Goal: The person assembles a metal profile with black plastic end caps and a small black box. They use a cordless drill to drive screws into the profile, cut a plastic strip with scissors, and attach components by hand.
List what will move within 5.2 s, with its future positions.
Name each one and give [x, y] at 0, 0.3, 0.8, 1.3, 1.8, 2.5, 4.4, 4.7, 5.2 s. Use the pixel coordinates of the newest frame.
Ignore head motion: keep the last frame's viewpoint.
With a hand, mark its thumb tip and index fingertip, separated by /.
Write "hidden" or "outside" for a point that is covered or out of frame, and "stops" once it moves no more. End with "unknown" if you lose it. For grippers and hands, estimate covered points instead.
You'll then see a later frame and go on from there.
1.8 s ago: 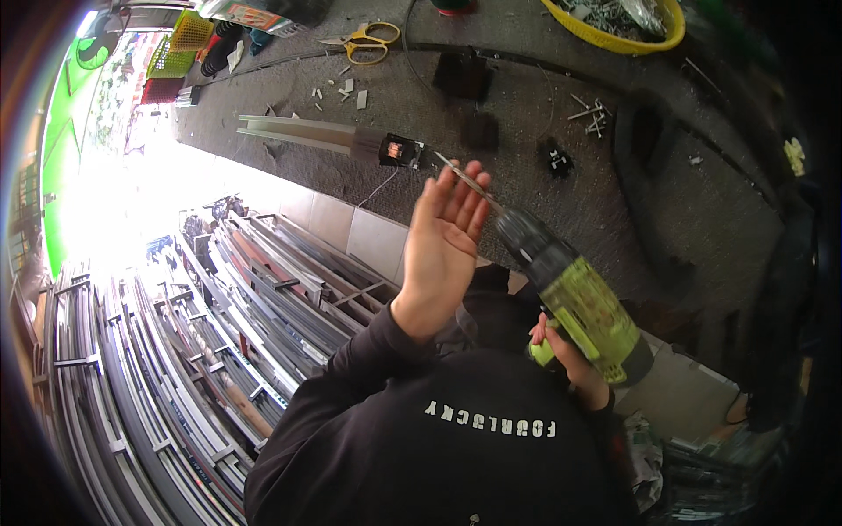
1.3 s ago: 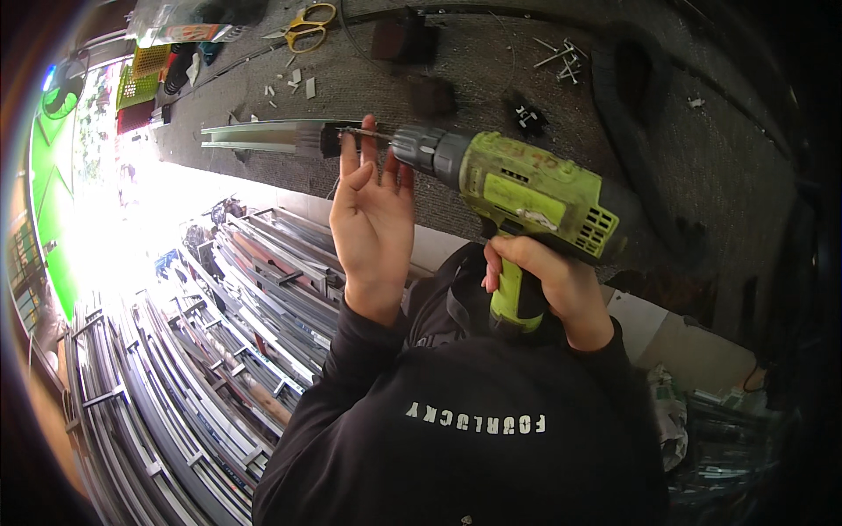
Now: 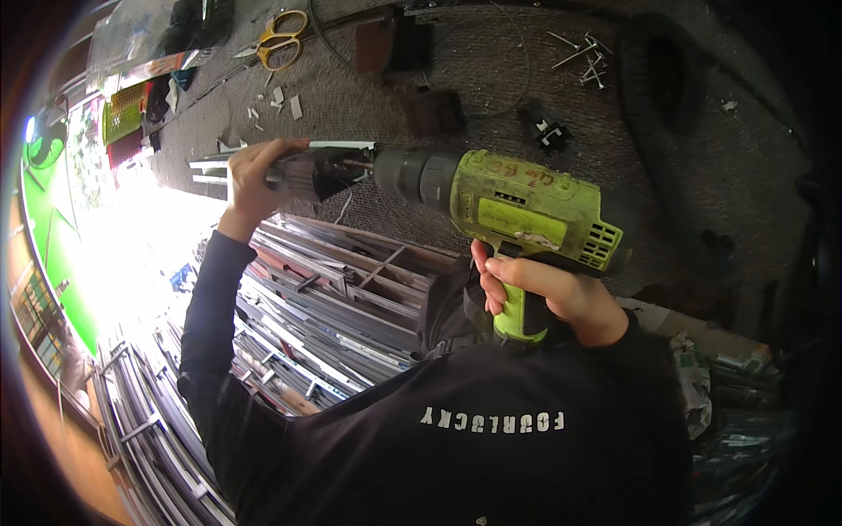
green cordless drill: [520, 210] [525, 207] [517, 206] [690, 360] [681, 353] [674, 329] [547, 199] [557, 201] [547, 199]
silver screw: hidden hidden hidden hidden [554, 39] [514, 180] [327, 183] [324, 182] [333, 177]
left hand: [292, 171]/[302, 147] [286, 173]/[302, 147] [300, 171]/[300, 143] [374, 134]/[365, 88] [531, 32]/[539, 22] [487, 172]/[492, 169] [349, 237]/[347, 166] [332, 240]/[346, 170] [338, 242]/[351, 169]
right hand: [491, 261]/[479, 258] [489, 261]/[475, 256] [481, 260]/[468, 259] [660, 387]/[637, 339] [650, 384]/[625, 329] [638, 361]/[611, 301] [530, 260]/[493, 225] [533, 265]/[495, 244] [531, 260]/[493, 226]

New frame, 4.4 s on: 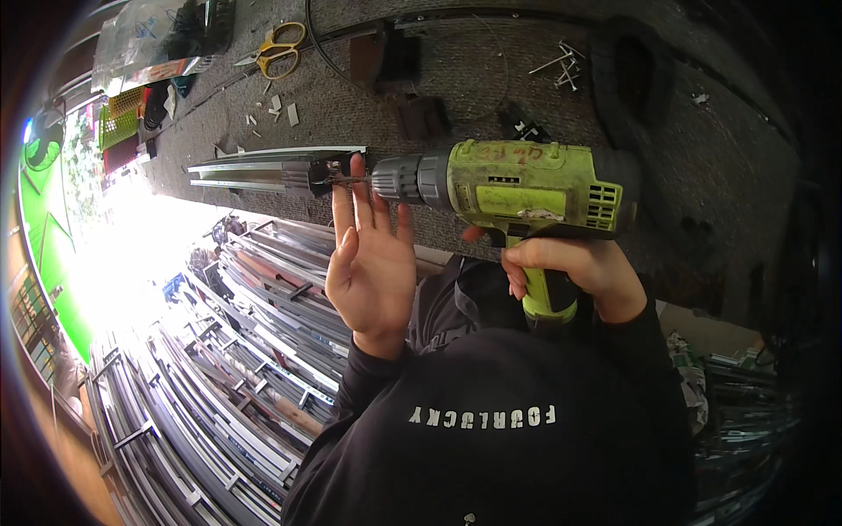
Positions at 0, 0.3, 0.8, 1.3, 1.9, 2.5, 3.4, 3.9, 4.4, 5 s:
green cordless drill: [526, 193] [535, 196] [526, 194] [507, 207] [506, 224] [501, 209] [787, 277] [738, 161] stops
metal profile with black end cap: [276, 172] [276, 172] [276, 172] [276, 172] [279, 175] [279, 174] [269, 155] [263, 163] stops
thin gray cord: [338, 208] [338, 208] [338, 208] [338, 208] [338, 208] [338, 208] [338, 208] [380, 201] [489, 236] [652, 306]
left hand: [342, 232]/[340, 168] [326, 236]/[340, 172] [332, 238]/[344, 173] [282, 216]/[264, 154] [301, 191]/[305, 150] [303, 187]/[307, 148] [318, 163]/[304, 125] [428, 240]/[434, 228] [439, 242]/[433, 214] [311, 166]/[287, 139]
right hand: [511, 250]/[476, 219] [514, 254]/[479, 238] [513, 250]/[477, 221] [489, 263]/[460, 237] [480, 274]/[460, 265] [472, 264]/[462, 267] [750, 273]/[773, 222] [774, 180]/[784, 159] [523, 117]/[517, 125] [691, 295]/[699, 292]

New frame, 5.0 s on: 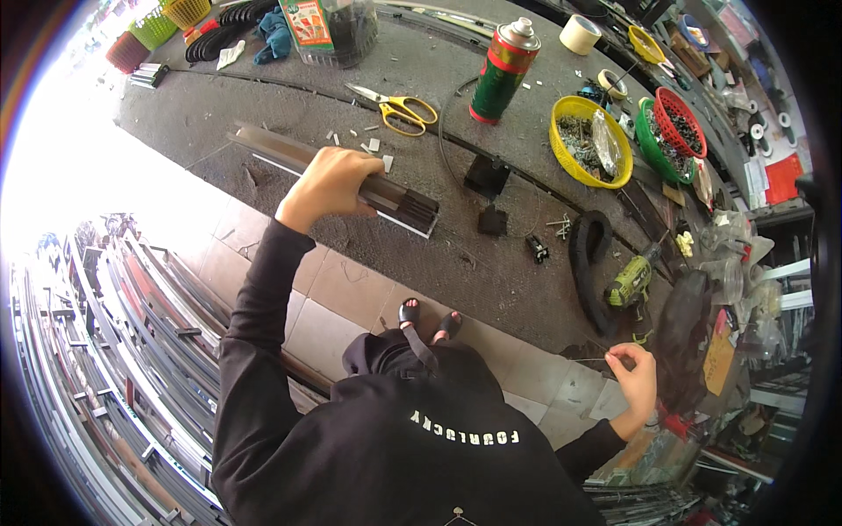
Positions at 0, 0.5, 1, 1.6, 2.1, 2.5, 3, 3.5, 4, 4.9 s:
metal profile with black end cap: [339, 178] [336, 172] [343, 173] [350, 169] [353, 167] [351, 169] [367, 186] [315, 163] stops
left hand: [369, 209]/[373, 176] [374, 203]/[377, 171] [377, 203]/[382, 169] [404, 220]/[419, 178] [263, 131]/[279, 129] [267, 149]/[276, 130] [279, 170]/[286, 142] [231, 60]/[230, 43] [239, 38]/[241, 25] [319, 313]/[315, 297]
right hand: [607, 350]/[611, 349] [421, 227]/[441, 205] [421, 224]/[441, 204] [448, 224]/[462, 221] [494, 230]/[506, 225] [493, 242]/[506, 238] [507, 267]/[519, 259] [519, 329]/[536, 324] [298, 394]/[316, 401] [466, 384]/[460, 379]

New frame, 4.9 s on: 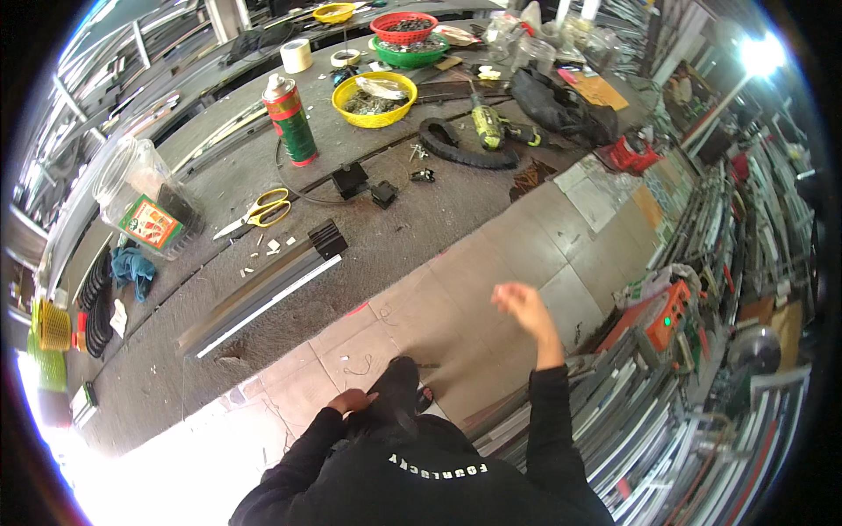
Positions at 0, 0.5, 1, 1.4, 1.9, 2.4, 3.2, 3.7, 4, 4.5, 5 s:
black segmented plastic strip: [458, 151] [441, 143] [638, 122] [661, 227] [656, 229] [675, 218] [636, 202] [586, 211] [577, 198] [572, 192] [591, 161]
thin gray cord: hidden [353, 253] [408, 215] [587, 194] [605, 200] [619, 205] [586, 259] [511, 259] [471, 260] [468, 223] [485, 207]
left hand: [378, 398]/[362, 397] [391, 261]/[387, 254] [512, 180]/[502, 186] [624, 159]/[617, 171] [681, 161]/[677, 172] [604, 206]/[602, 220] [495, 355]/[484, 357] [578, 241]/[571, 237] [530, 229]/[531, 233] [538, 180]/[545, 184] [552, 180]/[551, 177]
right hand: [499, 290]/[493, 297] [455, 165]/[462, 150] [661, 149]/[650, 134] [671, 231]/[659, 230] [666, 221]/[646, 214] [680, 207]/[672, 203] [627, 201]/[623, 205] [581, 225]/[569, 230] [575, 212]/[557, 200] [580, 219]/[562, 208] [598, 143]/[568, 146]

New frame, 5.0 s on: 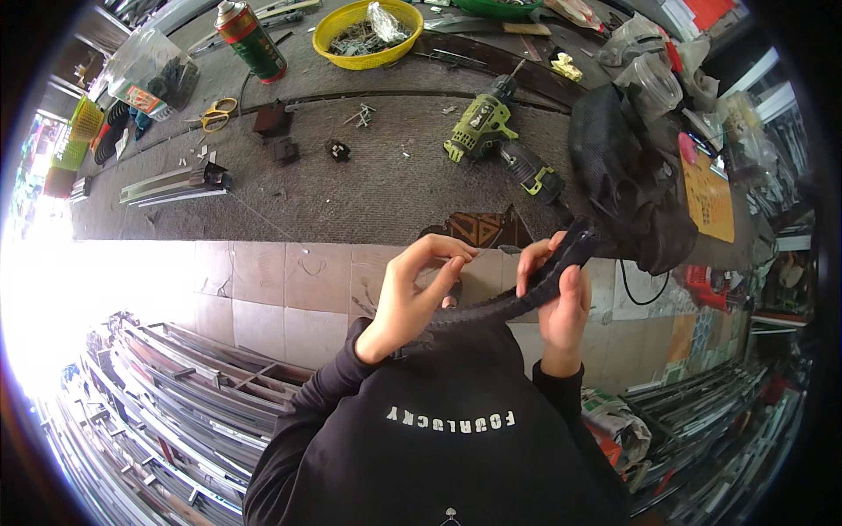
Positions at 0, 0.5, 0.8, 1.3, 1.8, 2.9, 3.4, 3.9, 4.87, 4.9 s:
black segmented plastic strip: [539, 287] [536, 260] [542, 264] [547, 267] [552, 270] [462, 257] [435, 258] [429, 245] [326, 182] [322, 184]
thin gray cord: [296, 239] [283, 237] [288, 238] [288, 242] [291, 243] [281, 247] [369, 279] [355, 323] [273, 281] [270, 276]
left hand: [460, 262]/[465, 256] [490, 269]/[491, 255] [494, 260]/[497, 248] [505, 267]/[507, 254] [521, 263]/[521, 248] [467, 279]/[470, 264] [97, 398]/[89, 389] [281, 354]/[258, 333] [202, 461]/[205, 460] [196, 458]/[198, 457]
right hand: [581, 272]/[542, 233] [588, 270]/[529, 218] [577, 283]/[525, 226] [583, 288]/[533, 229] [578, 287]/[536, 230] [479, 254]/[468, 224] [432, 273]/[439, 225] [422, 261]/[415, 224] [278, 165]/[284, 140] [271, 164]/[278, 140]

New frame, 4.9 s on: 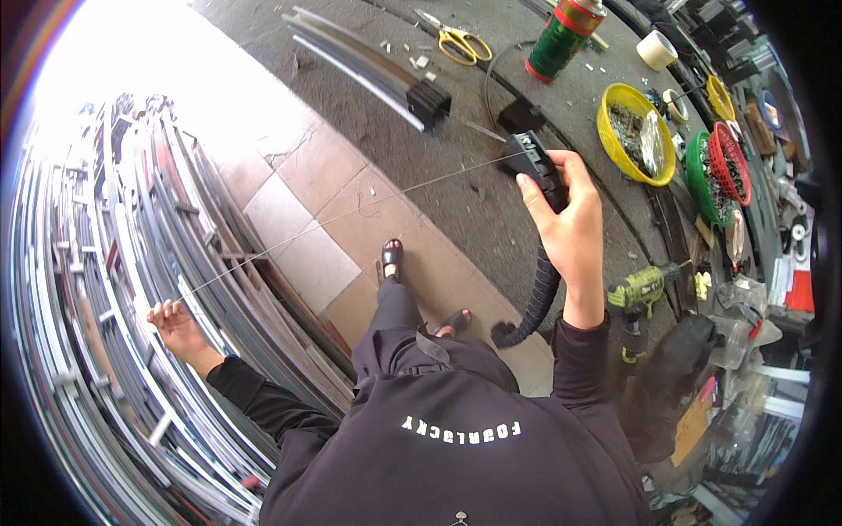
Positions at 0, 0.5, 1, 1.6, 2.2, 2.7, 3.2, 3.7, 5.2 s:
metal profile with black end cap: [371, 68] [371, 68] [365, 52] [357, 52] [347, 67] [350, 81] [346, 73] [348, 62] [343, 64]
black segmented plastic strip: [547, 250] [466, 159] [463, 158] [433, 164] [398, 173] [409, 173] [418, 177] stops
thin gray cord: [355, 210] [374, 208] [387, 126] hidden hidden hidden hidden hidden hidden
left hand: [150, 319]/[153, 320] [176, 183]/[172, 189] [421, 136]/[443, 99] [396, 145]/[415, 112] [375, 159]/[400, 131] [375, 111]/[401, 77] [361, 109]/[362, 99] [341, 108]/[349, 95] [370, 121]/[374, 108]
right hand: [522, 182]/[541, 166] [449, 167]/[470, 143] [443, 173]/[465, 140] [419, 178]/[436, 139] [386, 195]/[428, 154] [394, 180]/[422, 172] stops

